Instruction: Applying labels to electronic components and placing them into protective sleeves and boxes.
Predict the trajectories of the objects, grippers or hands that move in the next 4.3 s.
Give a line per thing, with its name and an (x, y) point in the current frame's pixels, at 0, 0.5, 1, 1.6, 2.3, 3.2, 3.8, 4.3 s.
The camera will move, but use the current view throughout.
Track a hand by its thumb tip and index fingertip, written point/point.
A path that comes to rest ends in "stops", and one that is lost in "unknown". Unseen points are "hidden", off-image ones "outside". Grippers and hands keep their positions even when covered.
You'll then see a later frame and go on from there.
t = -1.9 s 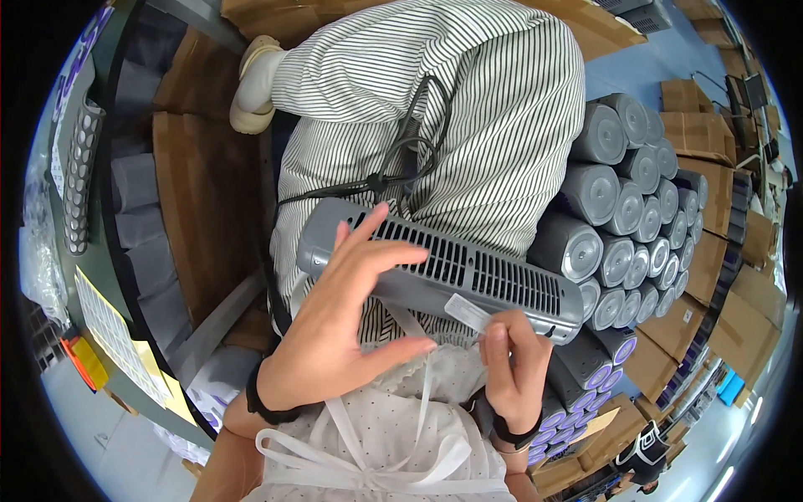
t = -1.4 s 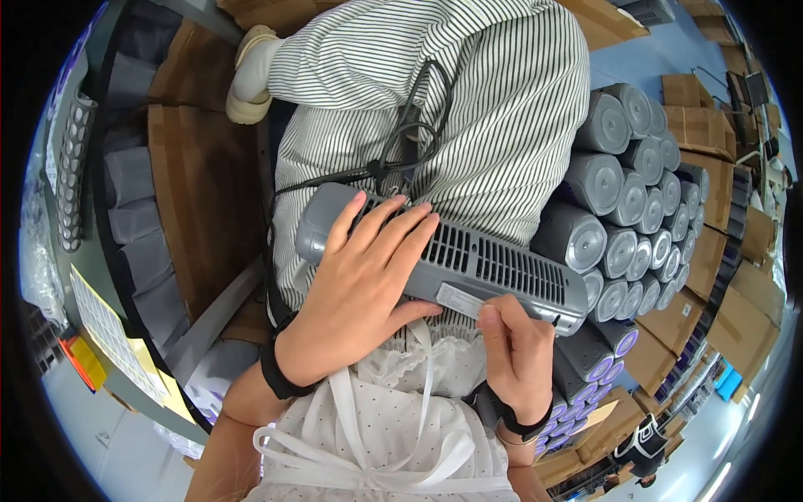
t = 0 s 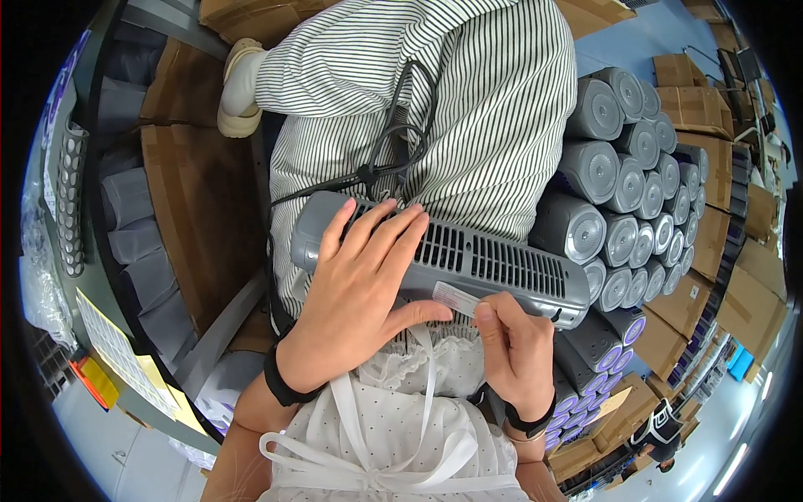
left hand: (440, 309)/(421, 219) (437, 279)/(418, 220) (439, 281)/(419, 221) (439, 280)/(419, 218) (443, 281)/(420, 219) (452, 264)/(449, 219) (447, 259)/(443, 221) (453, 257)/(452, 216)
right hand: (480, 308)/(481, 317) (478, 309)/(481, 318) (478, 308)/(482, 319) (473, 306)/(484, 321) (468, 305)/(481, 321) (461, 309)/(470, 299) (461, 293)/(462, 285) (475, 280)/(467, 299)

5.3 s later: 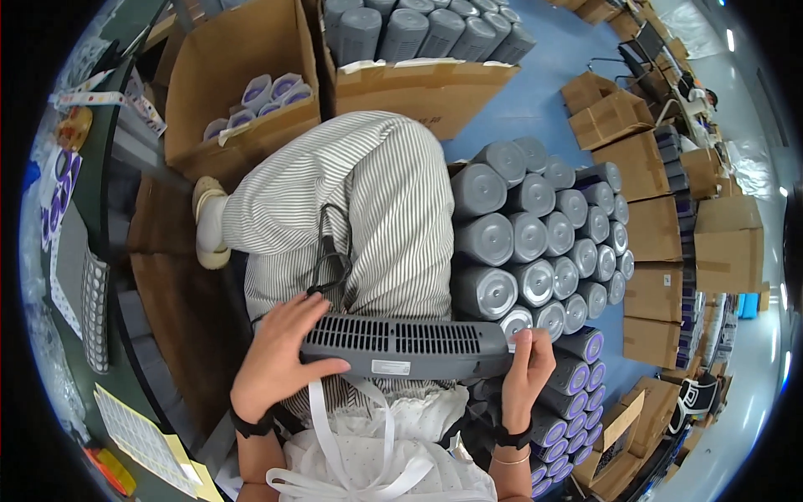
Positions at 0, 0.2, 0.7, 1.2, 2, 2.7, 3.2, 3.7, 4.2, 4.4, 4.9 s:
gray and purple tower fan: (404, 348) (374, 350) (374, 341) (330, 278) (285, 308) (321, 341) (385, 373) (289, 377) hidden hidden hidden
small silver label: (390, 368) (387, 371) (411, 360) hidden hidden hidden hidden hidden hidden hidden hidden
left hand: (340, 369)/(322, 308) (303, 379)/(278, 309) (305, 380)/(281, 299) (263, 388)/(159, 219) (222, 295)/(140, 230) (147, 438)/(99, 353) outside unknown
right hand: (518, 335)/(507, 345) (506, 334)/(497, 328) (524, 321)/(503, 326) (450, 306)/(431, 299) (427, 326)/(385, 339) (492, 369)/(505, 331) (441, 287)/(454, 244) (377, 205)/(398, 141) (267, 41)/(290, 13) outside unknown

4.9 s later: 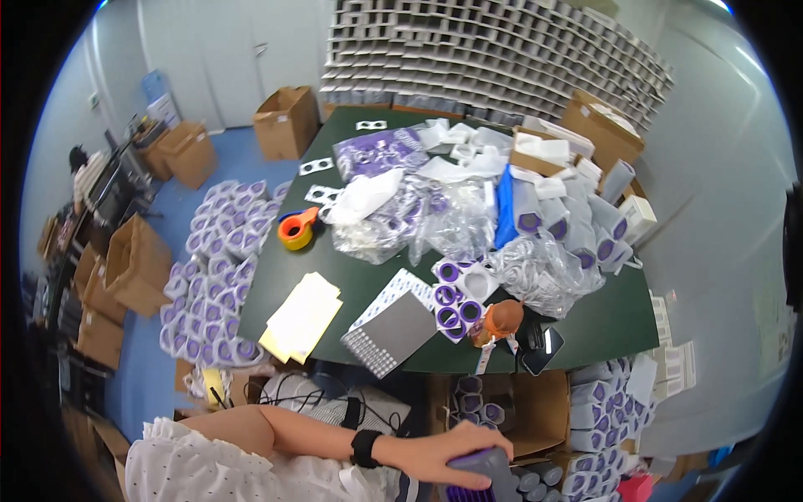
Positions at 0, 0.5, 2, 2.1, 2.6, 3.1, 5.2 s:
gray and purple tower fan: (481, 481) (450, 380) hidden hidden hidden hidden hidden
left hand: (482, 483)/(508, 454) (373, 332)/(375, 323) (266, 399)/(260, 390) (268, 403)/(262, 397) (276, 382)/(266, 378) (309, 354)/(301, 341) (239, 459)/(241, 460)
right hand: outside/(571, 501) (467, 407)/(512, 370) (380, 211)/(385, 204) (382, 207)/(386, 202) (386, 202)/(390, 200) (406, 182)/(404, 185) (252, 413)/(242, 407)

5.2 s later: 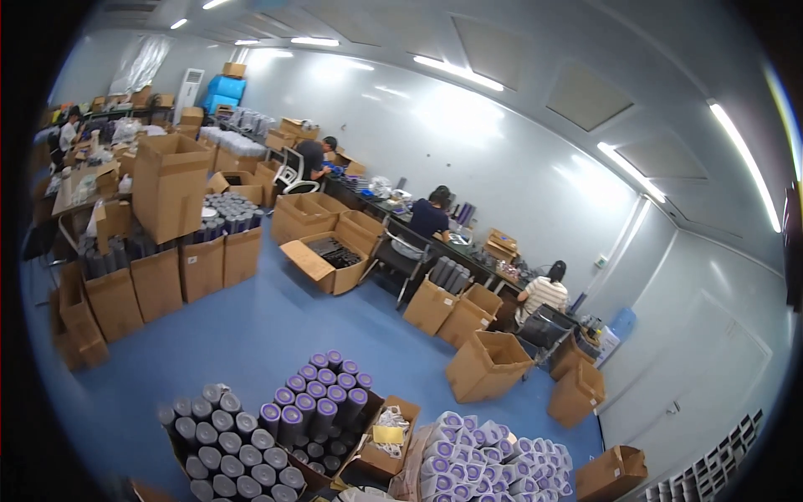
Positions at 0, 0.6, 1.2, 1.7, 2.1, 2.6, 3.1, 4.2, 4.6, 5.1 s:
gray and purple tower fan: hidden outside outside outside outside outside outside outside outside (376, 499)
small silver label: hidden hidden hidden hidden hidden hidden hidden (436, 501) (423, 494) (376, 473)
white translucent protective sleeve: hidden outside outside outside outside outside outside outside (406, 500) (375, 493)
left hand: outside outside outside outside outside outside outside (419, 496)/(431, 500) (407, 489)/(419, 496) (359, 474)/(381, 479)

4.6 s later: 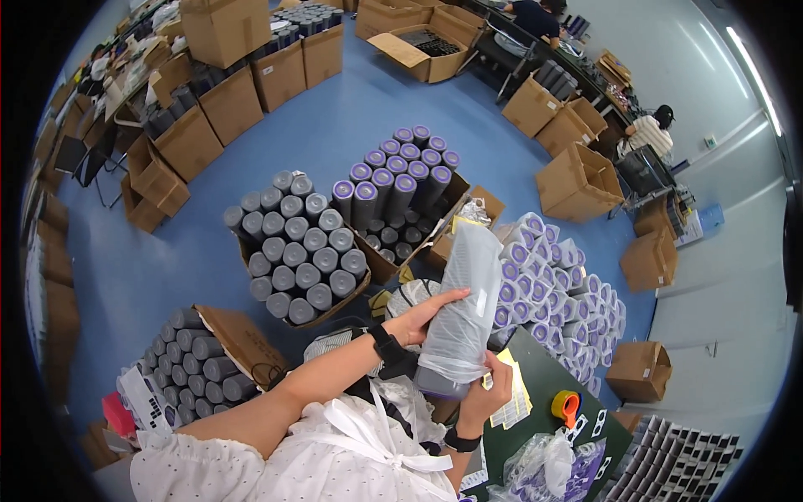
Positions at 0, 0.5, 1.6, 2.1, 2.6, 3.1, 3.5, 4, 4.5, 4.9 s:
gray and purple tower fan: (459, 314) (426, 294) (289, 423) (265, 456) (275, 501) outside (298, 485) (323, 457) (327, 444) (341, 450)
small silver label: (482, 301) (437, 261) hidden hidden hidden hidden hidden hidden hidden hidden
white translucent protective sleeve: (462, 304) (426, 287) (286, 419) (260, 460) outside outside (297, 483) (323, 456) (326, 443) (341, 450)
left hand: (465, 290)/(477, 303) (418, 259)/(442, 271) (299, 400)/(282, 382) (301, 445)/(233, 420) (298, 483)/(251, 476) outside (310, 482)/(301, 496) (332, 453)/(327, 464) (333, 434)/(328, 448) (349, 442)/(339, 452)
right hand: (476, 373)/(484, 353) (472, 360)/(474, 335) (332, 403)/(310, 392) (288, 420)/(264, 411) (299, 465)/(288, 473) (288, 425)/(285, 435) (290, 391)/(290, 392) (322, 356)/(321, 357) (323, 347)/(325, 349) (335, 343)/(336, 343)

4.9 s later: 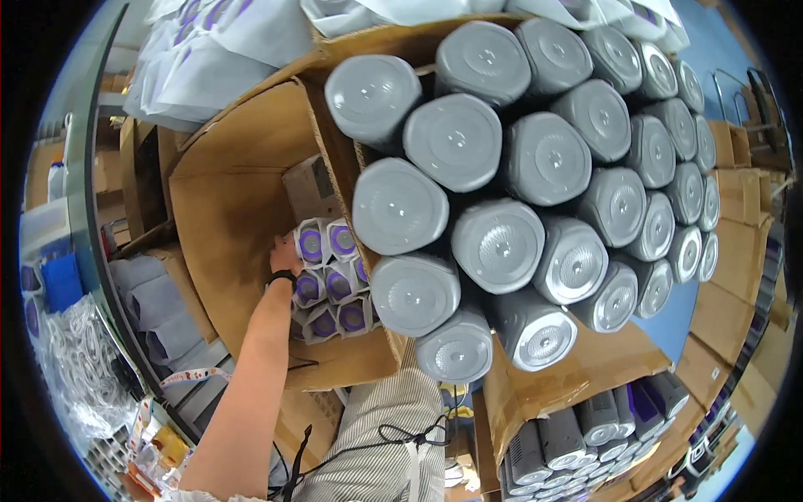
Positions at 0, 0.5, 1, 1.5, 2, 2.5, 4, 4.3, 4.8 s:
gray and purple tower fan: hidden hidden hidden (564, 498) (564, 498) (564, 498) outside outside outside
left hand: (301, 262)/(292, 231) (313, 266)/(293, 228) (319, 277)/(293, 238) (366, 357)/(364, 329) (529, 474)/(540, 459) (566, 464)/(585, 465) outside outside outside
right hand: outside outside outside outside outside outside (293, 497)/(283, 474) outside/(263, 479) (284, 496)/(288, 469)

